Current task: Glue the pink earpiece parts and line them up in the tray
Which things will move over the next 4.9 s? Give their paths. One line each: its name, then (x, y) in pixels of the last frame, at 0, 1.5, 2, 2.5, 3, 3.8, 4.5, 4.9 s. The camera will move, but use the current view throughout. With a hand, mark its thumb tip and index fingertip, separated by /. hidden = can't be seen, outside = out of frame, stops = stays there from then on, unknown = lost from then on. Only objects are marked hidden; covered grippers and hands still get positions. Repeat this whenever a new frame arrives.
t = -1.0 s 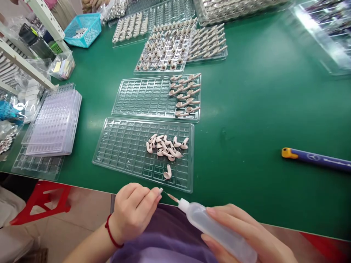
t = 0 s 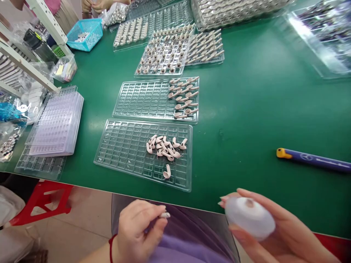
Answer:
translucent glue bottle: hidden (232, 236) (279, 130) (270, 125) stops
blue and yellow utility knife: (315, 160) (315, 160) (315, 160) outside hidden hidden outside outside
pink earpiece part: (165, 215) (171, 212) (172, 216) (164, 101) (168, 99) hidden hidden hidden
left hand: (161, 216)/(167, 209) (176, 218)/(174, 219) (172, 220)/(175, 217) (162, 105)/(165, 105) (161, 101)/(165, 105) (135, 109)/(136, 111) (136, 113)/(137, 116) (137, 114)/(137, 117)

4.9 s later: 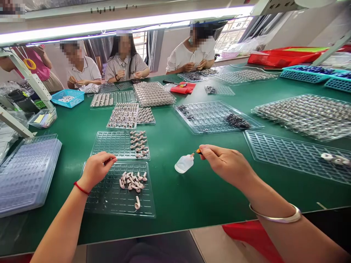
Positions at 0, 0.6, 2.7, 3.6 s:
translucent glue bottle: (184, 164) (184, 164) (172, 231) (178, 242)
blue and yellow utility knife: (201, 152) (201, 151) (209, 178) (209, 178)
pink earpiece part: hidden hidden (153, 248) (161, 261)
left hand: (116, 159)/(116, 161) (117, 160)/(117, 163) (154, 253)/(158, 251) (165, 262)/outside
right hand: (201, 148)/(204, 161) (200, 147)/(202, 160) (160, 238)/(167, 231) (165, 252)/(170, 243)

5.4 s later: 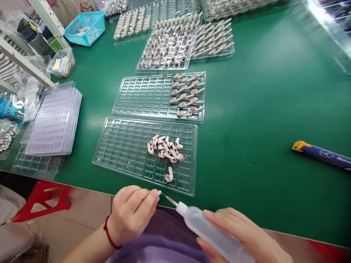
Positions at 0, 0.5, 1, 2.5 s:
translucent glue bottle: hidden hidden (209, 252) (188, 246)
pink earpiece part: (159, 193) (159, 193) (165, 219) (166, 215)
left hand: (153, 197)/(159, 193) (153, 197)/(158, 194) (164, 223)/(168, 219) (170, 220)/(170, 224)

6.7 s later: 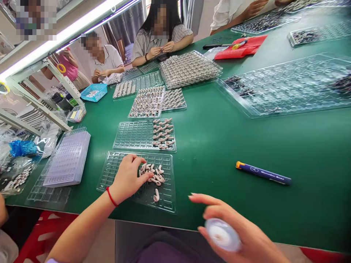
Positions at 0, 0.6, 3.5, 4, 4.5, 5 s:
translucent glue bottle: (223, 235) (169, 233) (182, 244) (170, 255) (170, 254) outside
pink earpiece part: hidden (137, 195) (156, 241) (156, 236) (156, 236) (166, 252)
left hand: (150, 174)/(146, 166) (137, 199)/(135, 198) (156, 244)/(158, 243) (159, 231)/(161, 245) (159, 230)/(161, 245) (167, 253)/outside
right hand: (197, 226)/(197, 222) (163, 230)/(161, 227) (179, 244)/(165, 223) (175, 238)/(163, 237) (172, 239)/(162, 237) (180, 254)/(173, 245)

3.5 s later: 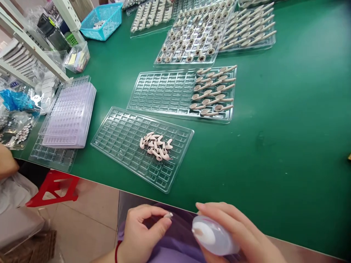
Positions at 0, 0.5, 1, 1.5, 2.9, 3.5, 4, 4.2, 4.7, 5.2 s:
translucent glue bottle: (214, 235) (191, 240) (192, 240) outside (200, 247) (200, 246) (209, 252) outside (239, 261) outside
pink earpiece part: (168, 216) (171, 213) (172, 214) (189, 240) (177, 215) (178, 215) (178, 217) (177, 221) (179, 219) (186, 222)
left hand: (169, 219)/(170, 217) (178, 212)/(173, 220) (179, 212)/(174, 221) (195, 246)/(195, 255) (183, 214)/(184, 223) (182, 212)/(182, 220) (182, 221)/(180, 223) (176, 227)/(179, 221) (175, 224)/(180, 219) (179, 226)/(186, 222)
right hand: (203, 229)/(193, 208) (199, 222)/(183, 219) (196, 223)/(183, 220) (206, 241)/(212, 246) (195, 227)/(188, 224) (198, 226)/(189, 223) (196, 227)/(193, 228) (201, 235)/(205, 236) (209, 232)/(215, 233) (209, 245)/(218, 258)

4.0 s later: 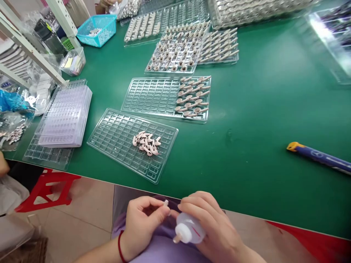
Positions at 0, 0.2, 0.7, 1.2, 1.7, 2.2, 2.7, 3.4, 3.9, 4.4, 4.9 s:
translucent glue bottle: (190, 229) (202, 234) (211, 231) (217, 250) (227, 235) (260, 200) (266, 203) (264, 200) (210, 202) (198, 203) (196, 211)
pink earpiece part: (166, 204) (165, 205) (166, 203) (171, 204) (174, 207) (176, 134) (167, 110) stops
pink earpiece part: hidden hidden hidden hidden hidden hidden hidden hidden (149, 184) (154, 192) (172, 213)
left hand: (169, 206)/(168, 209) (163, 211)/(166, 206) (163, 208)/(166, 203) (166, 209)/(171, 204) (168, 212)/(174, 207) (168, 138)/(171, 141) (155, 109)/(160, 117) (156, 139)/(150, 141) (153, 189)/(152, 188) (159, 195)/(158, 198) (177, 218)/(177, 219)
right hand: (180, 211)/(177, 210) (184, 216)/(186, 215) (190, 213)/(193, 210) (190, 223)/(195, 229) (197, 215)/(205, 215) (223, 185)/(242, 184) (225, 185)/(246, 184) (222, 184)/(245, 181) (198, 209)/(207, 186) (182, 206)/(184, 186) (179, 213)/(183, 199)

